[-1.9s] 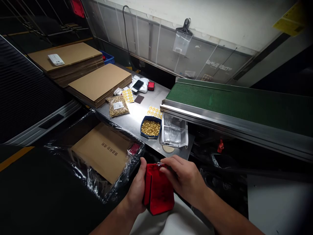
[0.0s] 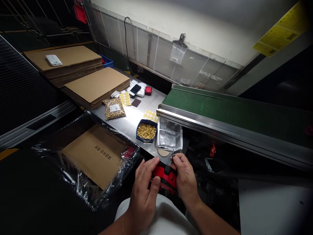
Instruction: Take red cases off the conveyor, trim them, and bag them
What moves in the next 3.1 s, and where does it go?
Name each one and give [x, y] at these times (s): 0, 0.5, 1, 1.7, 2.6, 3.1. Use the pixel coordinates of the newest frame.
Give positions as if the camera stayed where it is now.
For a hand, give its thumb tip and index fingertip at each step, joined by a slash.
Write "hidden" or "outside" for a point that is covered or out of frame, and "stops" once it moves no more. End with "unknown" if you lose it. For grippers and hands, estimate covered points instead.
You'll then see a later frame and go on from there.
red and black plastic case: [164, 178] [161, 180] [162, 177] [167, 176] [171, 190] [169, 184]
small metal trimming tool: [174, 155] [166, 158] [173, 158] [179, 155] [173, 162] [194, 161]
left hand: [155, 177]/[159, 161] [169, 187]/[164, 167] [167, 190]/[154, 172] [169, 183]/[158, 171] [162, 171]/[167, 172] [174, 180]/[169, 161]
right hand: [175, 155]/[172, 162] [167, 159]/[167, 166] [176, 154]/[171, 160] [182, 156]/[177, 162] [177, 164]/[172, 167] [196, 164]/[188, 161]

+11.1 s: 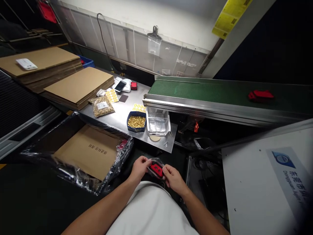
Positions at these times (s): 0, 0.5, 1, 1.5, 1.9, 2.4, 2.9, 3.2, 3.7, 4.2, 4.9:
red and black plastic case: [156, 170] [154, 173] [150, 174] [146, 164] [141, 158] [145, 156] [148, 151] [147, 155] [146, 160] [146, 163] [144, 161]
clear plastic bag: [156, 166] [154, 167] [155, 173] [149, 162] [142, 156] [146, 155] [148, 150] [148, 155] [147, 159] [148, 161] [144, 160]
left hand: [150, 159]/[148, 163] [148, 161]/[145, 166] [144, 160]/[157, 166] [139, 154]/[148, 156] [136, 150]/[143, 152] [140, 147]/[146, 150] [156, 166]/[140, 141] [155, 163]/[144, 142] [151, 166]/[142, 144] [150, 168]/[142, 147] [150, 176]/[138, 147]
right hand: [163, 167]/[164, 175] [161, 171]/[161, 178] [166, 166]/[154, 173] [153, 166]/[153, 163] [144, 157]/[145, 154] [148, 146]/[151, 157] [152, 149]/[154, 156] [151, 154]/[152, 159] [151, 150]/[156, 164] [152, 151]/[158, 162] [148, 155]/[149, 165]

